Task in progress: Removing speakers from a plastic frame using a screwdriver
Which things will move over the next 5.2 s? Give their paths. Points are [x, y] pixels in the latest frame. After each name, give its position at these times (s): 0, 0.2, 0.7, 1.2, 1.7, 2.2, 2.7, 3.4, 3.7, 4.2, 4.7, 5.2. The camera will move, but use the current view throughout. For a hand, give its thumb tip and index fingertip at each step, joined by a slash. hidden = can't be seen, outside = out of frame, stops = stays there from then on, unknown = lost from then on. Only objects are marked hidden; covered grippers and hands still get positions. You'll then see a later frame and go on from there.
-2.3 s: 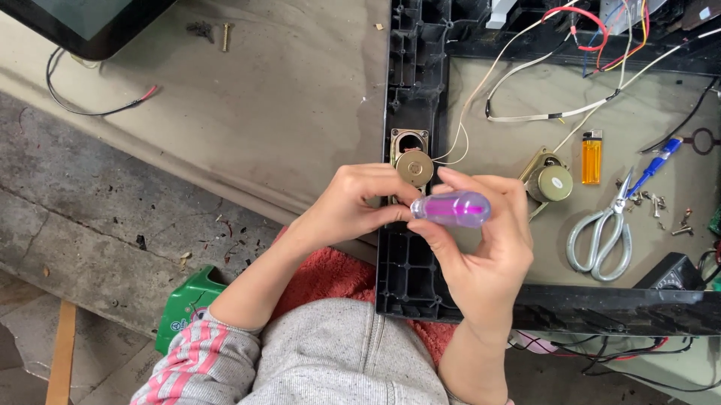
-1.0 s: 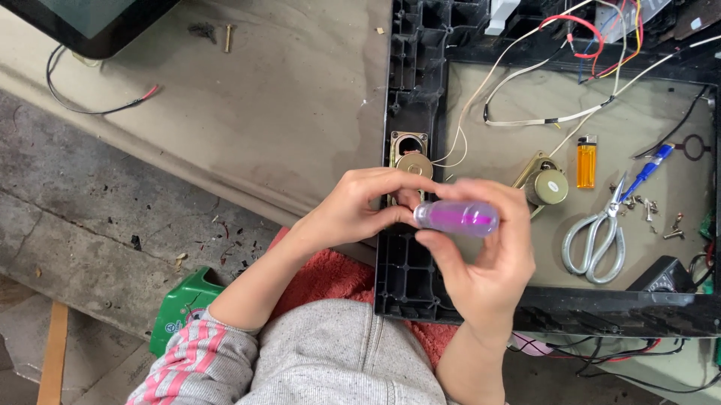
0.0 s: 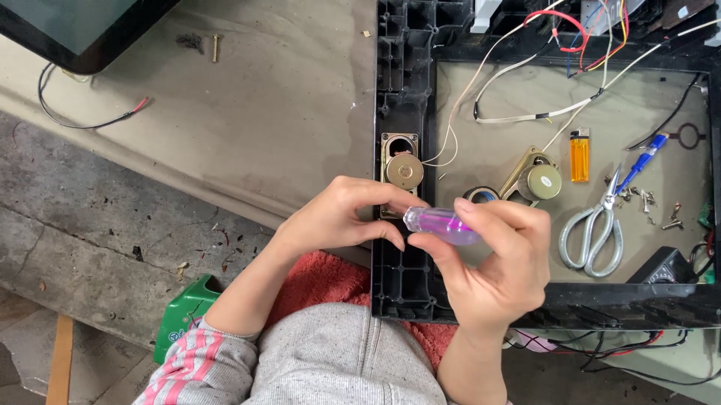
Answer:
purple-handled screwdriver: [437, 223] [422, 213] [426, 217] [426, 213] [431, 225] [438, 217] [422, 221] [433, 229] [439, 235] [431, 231] [427, 175] [434, 228]
left hand: [409, 247]/[425, 209] [401, 216]/[406, 213] [406, 221]/[408, 215] [409, 217]/[409, 215] [394, 216]/[418, 220] [412, 231]/[425, 186] [453, 234]/[435, 240] [463, 223]/[456, 184] [455, 264]/[507, 217] [457, 232]/[434, 173] [432, 220]/[434, 210] [472, 243]/[473, 193]
right hand: [418, 232]/[469, 208] [439, 241]/[446, 190] [408, 228]/[455, 178] [404, 222]/[459, 195] [407, 218]/[449, 207] [433, 231]/[465, 203] [419, 240]/[448, 214] [415, 217]/[436, 198] [436, 262]/[433, 223] [404, 247]/[443, 217] [454, 219]/[464, 154] [455, 236]/[449, 217]

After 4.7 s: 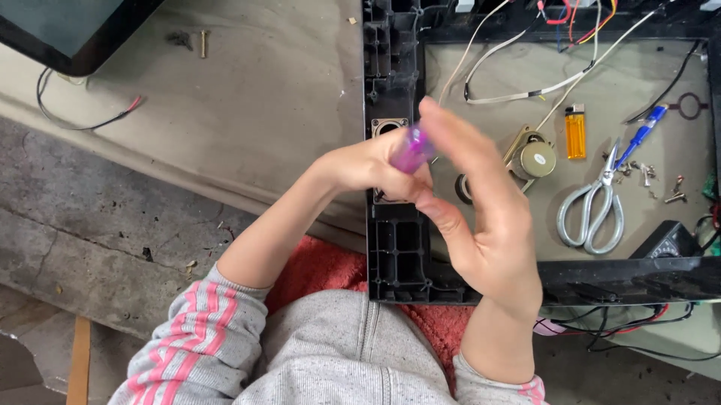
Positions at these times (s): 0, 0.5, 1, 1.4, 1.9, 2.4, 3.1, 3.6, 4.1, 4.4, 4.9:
purple-handled screwdriver: [410, 153] [410, 201] [409, 211] [418, 210] [426, 216] [429, 222] [422, 214] [415, 215] [419, 218] [400, 224] [422, 216]
left hand: [417, 198]/[419, 188] [451, 215]/[451, 166] [427, 248]/[477, 168] [451, 242]/[480, 200] [444, 223]/[424, 225] [450, 241]/[429, 222] [432, 216]/[417, 221] [416, 221]/[391, 211] [418, 232]/[456, 208] [433, 219]/[446, 205] [451, 227]/[416, 220]
right hand: [425, 188]/[429, 122] [426, 204]/[421, 187] [398, 224]/[405, 200] [401, 226]/[431, 211] [404, 225]/[441, 213] [423, 245]/[399, 221] [405, 223]/[403, 202] [398, 243]/[386, 224] [393, 234]/[403, 206] [370, 238]/[387, 210] [382, 222]/[402, 202]

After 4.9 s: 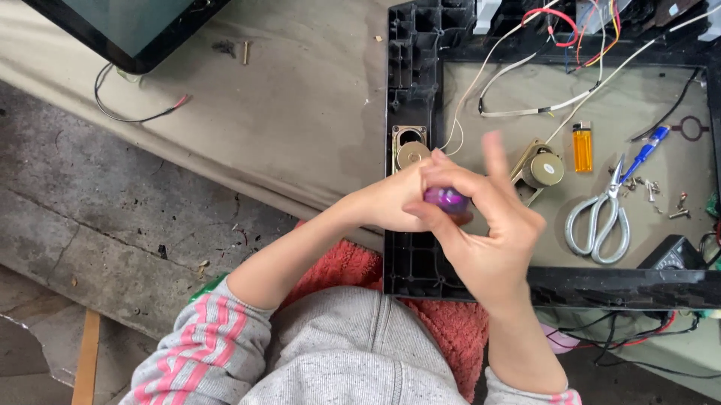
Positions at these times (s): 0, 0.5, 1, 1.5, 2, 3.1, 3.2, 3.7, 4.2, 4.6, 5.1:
purple-handled screwdriver: [445, 199] [433, 194] [432, 194] [434, 191] [437, 194] [438, 193] [440, 192] [434, 203] [449, 192] [333, 181] [332, 114]
left hand: [469, 215]/[437, 208] [446, 225]/[434, 212] [430, 231]/[430, 218] [454, 198]/[440, 189] [446, 199]/[421, 207] [443, 193]/[450, 180] [447, 199]/[449, 191] [456, 221]/[424, 206] [464, 219]/[475, 212] [390, 146]/[363, 178] [380, 165]/[355, 125]
right hand: [412, 198]/[430, 181] [428, 193]/[410, 182] [431, 187]/[410, 181] [416, 192]/[418, 173] [418, 192]/[420, 175] [413, 179]/[409, 178] [416, 174]/[417, 168] [430, 213]/[425, 171] [425, 188]/[444, 168] [470, 205]/[462, 189] [426, 223]/[430, 209]

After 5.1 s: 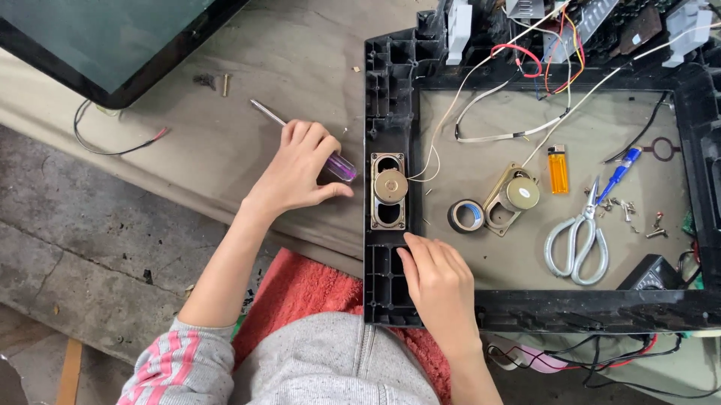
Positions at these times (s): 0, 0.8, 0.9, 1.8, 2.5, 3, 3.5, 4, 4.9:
purple-handled screwdriver: [310, 144] [308, 141] [308, 141] [308, 141] [305, 143] [274, 130] stops
brass speaker with white sticker: [511, 199] [511, 199] [511, 199] [511, 199] [511, 199] [511, 199] [513, 196] [582, 199] outside
left hand: [355, 196]/[330, 156] [402, 196]/[397, 165] [402, 196]/[397, 165] [407, 196]/[404, 166] [294, 167]/[316, 150] [277, 129]/[286, 125] [414, 207]/[395, 153] [409, 204]/[397, 171] [410, 203]/[401, 172]
right hand: [402, 252]/[405, 238] [400, 265]/[404, 235] [419, 258]/[422, 225] [436, 173]/[442, 178] [428, 179]/[411, 157] [442, 172]/[443, 163] [507, 210]/[517, 179] [580, 213]/[590, 171] outside

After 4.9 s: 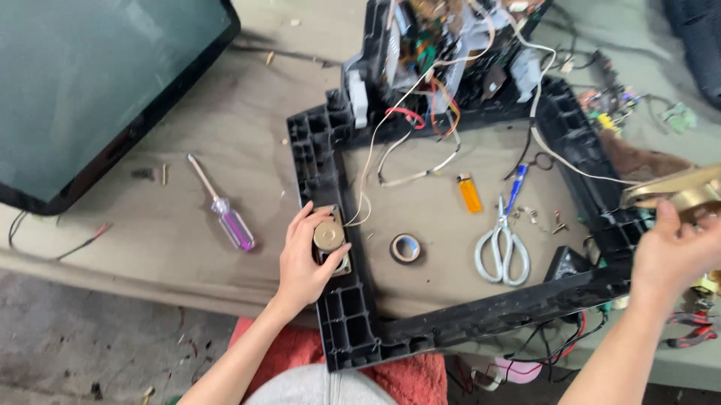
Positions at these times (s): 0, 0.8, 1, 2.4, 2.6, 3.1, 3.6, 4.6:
purple-handled screwdriver: [221, 206] [221, 206] [221, 206] [221, 206] [221, 206] [201, 206] [225, 207] [138, 216]
black plastic TV frame: [460, 216] [460, 216] [460, 216] [427, 186] [428, 186] [426, 182] [420, 183] [391, 201]
brass speaker with white sticker: [678, 191] [601, 235] [600, 235] [458, 230] stops
left hand: [346, 247]/[332, 223] [346, 246]/[335, 220] [347, 243]/[335, 218] [288, 184]/[279, 150] [272, 227]/[260, 193] [205, 239]/[214, 218] [273, 242]/[257, 212] [148, 242]/[126, 228]
right hand: [664, 202]/[690, 206] [586, 231]/[614, 228] [584, 230]/[613, 228] [454, 237]/[464, 201] [456, 259]/[458, 232] [412, 295]/[431, 278] [399, 294]/[422, 286] [328, 290]/[347, 274]

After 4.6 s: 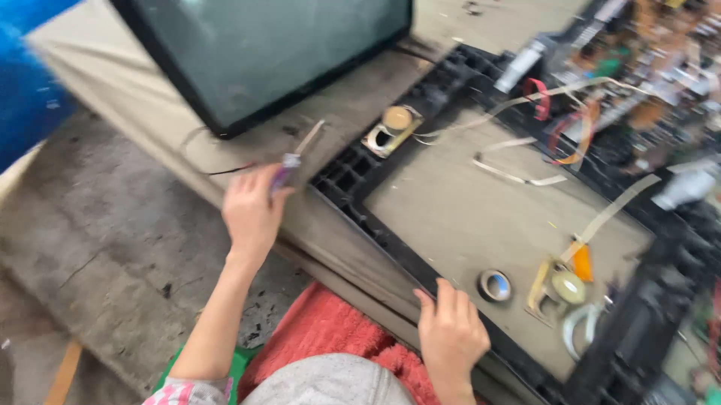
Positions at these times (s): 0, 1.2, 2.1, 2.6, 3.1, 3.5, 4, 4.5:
purple-handled screwdriver: [292, 161] [309, 162] stops
black plastic TV frame: [509, 231] [511, 218] [494, 201] [485, 210] [492, 210] [492, 210] [494, 214] [519, 209]
left hand: [289, 185]/[280, 167] [467, 286]/[433, 285] [417, 194]/[392, 213] [384, 172]/[386, 167] [329, 180]/[318, 159] [479, 284]/[481, 264] [415, 232]/[376, 173] [442, 197]/[414, 141]
right hand: [417, 289]/[440, 282] [642, 224]/[719, 189] [637, 247]/[673, 235] [639, 256]/[666, 249] [607, 292]/[625, 276] [546, 284]/[583, 259] [554, 297]/[584, 273] [546, 298]/[580, 279]

